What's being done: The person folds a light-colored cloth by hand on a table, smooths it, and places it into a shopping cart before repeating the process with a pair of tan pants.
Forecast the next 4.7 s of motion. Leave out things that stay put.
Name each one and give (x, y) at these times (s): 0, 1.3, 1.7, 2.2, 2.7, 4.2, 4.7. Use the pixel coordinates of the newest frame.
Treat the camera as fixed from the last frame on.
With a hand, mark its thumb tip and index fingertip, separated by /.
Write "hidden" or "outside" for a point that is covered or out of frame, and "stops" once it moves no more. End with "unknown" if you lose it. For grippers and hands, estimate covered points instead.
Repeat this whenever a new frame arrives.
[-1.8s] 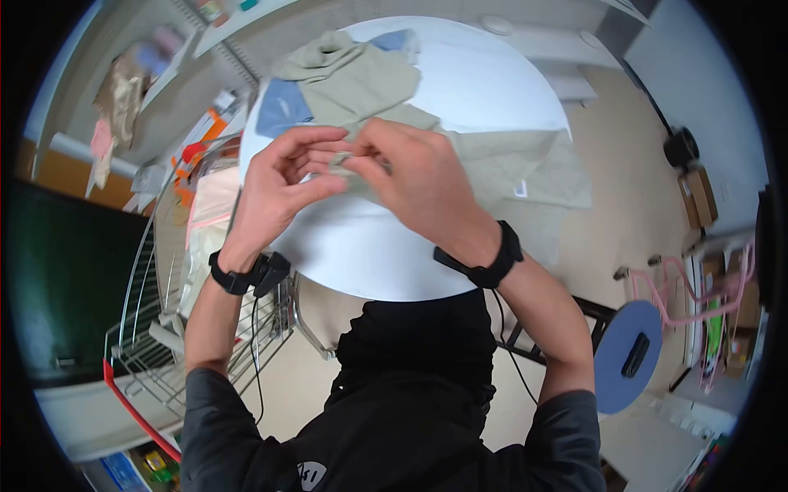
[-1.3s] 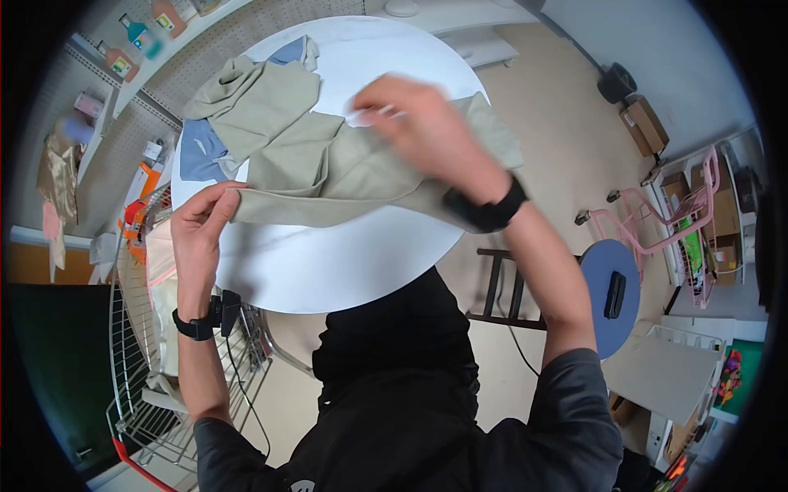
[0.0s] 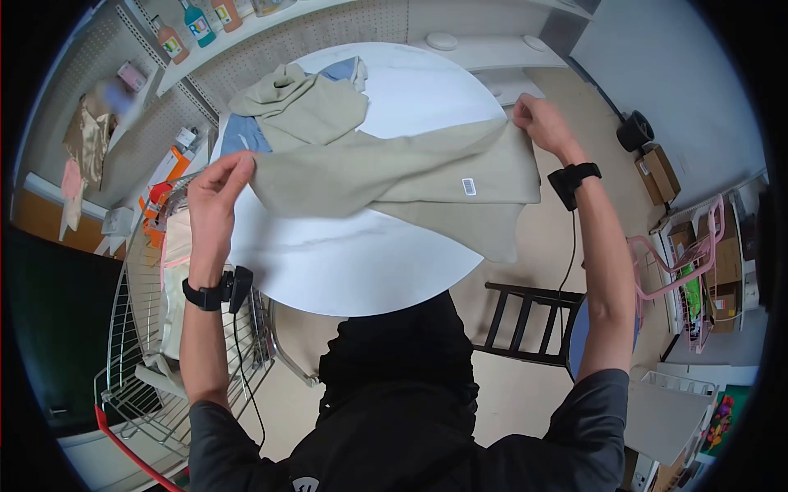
light khaki cloth with barcode sticker: (400, 175) outside outside (403, 234) (395, 183) stops

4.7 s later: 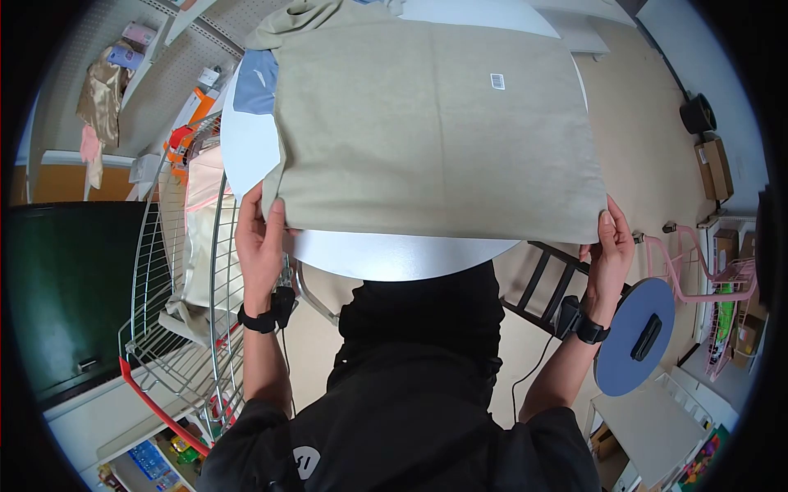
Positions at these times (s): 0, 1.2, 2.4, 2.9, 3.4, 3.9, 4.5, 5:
light khaki cloth with barcode sticker: (437, 133) (422, 140) (417, 141) (419, 143) (398, 137) outside outside outside
left hand: (278, 203)/(272, 179) (286, 233)/(270, 220) (374, 270)/(414, 259) (418, 254)/(446, 261) (265, 244)/(283, 242) unknown
right hand: (606, 211)/(600, 196) (591, 232)/(594, 212) (423, 35)/(434, 35) (427, 30)/(422, 21) outside unknown

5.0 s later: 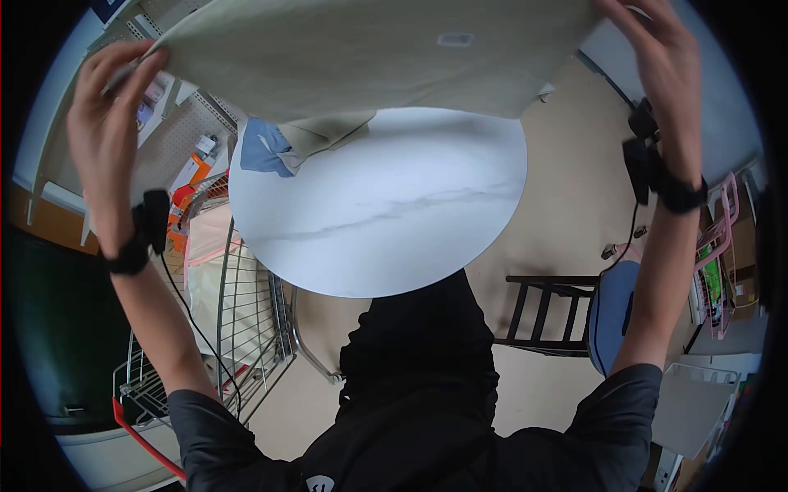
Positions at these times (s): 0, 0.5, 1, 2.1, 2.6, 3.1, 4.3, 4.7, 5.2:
light khaki cloth with barcode sticker: (382, 55) (391, 201) (400, 188) (406, 190) (395, 185) stops
left hand: (152, 58)/(147, 43) (259, 130)/(259, 129) (313, 150)/(307, 143) (317, 243)/(301, 257) (348, 164)/(346, 166) (388, 248)/(414, 249) (407, 242)/(423, 246) (387, 245)/(410, 245) (414, 220)/(420, 240)
right hand: (605, 1)/outside (512, 92)/(510, 97) (474, 118)/(474, 124) (505, 224)/(506, 207) (447, 130)/(443, 120) (385, 136)/(388, 132) stops

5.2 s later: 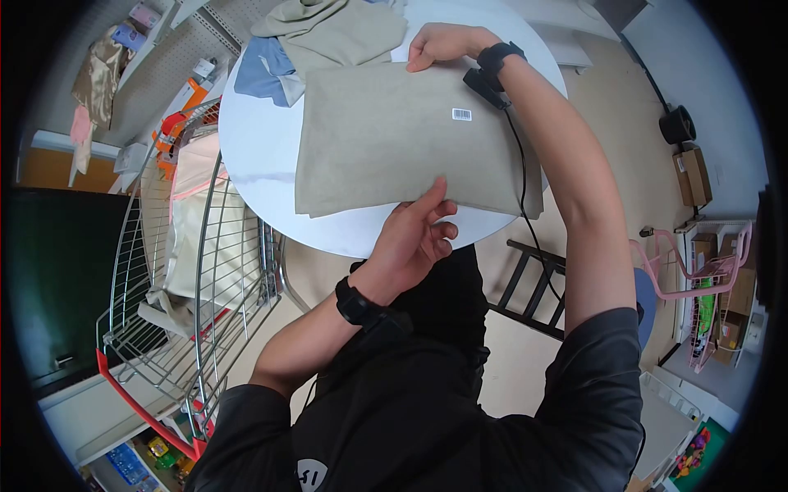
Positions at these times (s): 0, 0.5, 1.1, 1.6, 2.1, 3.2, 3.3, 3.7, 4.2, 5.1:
light khaki cloth with barcode sticker: (412, 135) (397, 127) outside (429, 27) (422, 127) (422, 116) stops
left hand: (437, 180)/(439, 204) (356, 163)/(351, 209) unknown
right hand: (409, 71)/(419, 69) (422, 40)/(431, 44) outside unknown

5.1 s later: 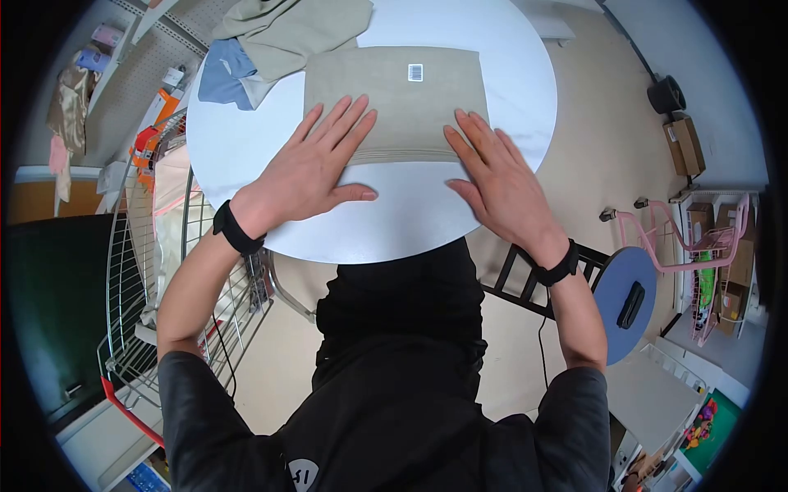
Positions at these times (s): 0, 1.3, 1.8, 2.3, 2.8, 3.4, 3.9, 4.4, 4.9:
light khaki cloth with barcode sticker: (395, 105) (397, 170) (404, 167) (399, 167) (425, 171) (119, 139) (137, 171) (175, 187) (175, 187)
left hand: (371, 196)/(377, 112) (374, 212)/(353, 123) (366, 136)/(347, 93) (331, 135)/(331, 125) (368, 159)/(384, 147) (76, 128)/(81, 119) (100, 158)/(104, 159) (198, 171)/(187, 154) (169, 102)/(165, 92)
right hand: (464, 174)/(457, 130) (424, 197)/(446, 124) (466, 174)/(483, 126) (519, 150)/(520, 133) (520, 150)/(514, 143) (513, 147)/(500, 138) (508, 146)/(497, 136) (506, 146)/(496, 135) (511, 147)/(503, 137)

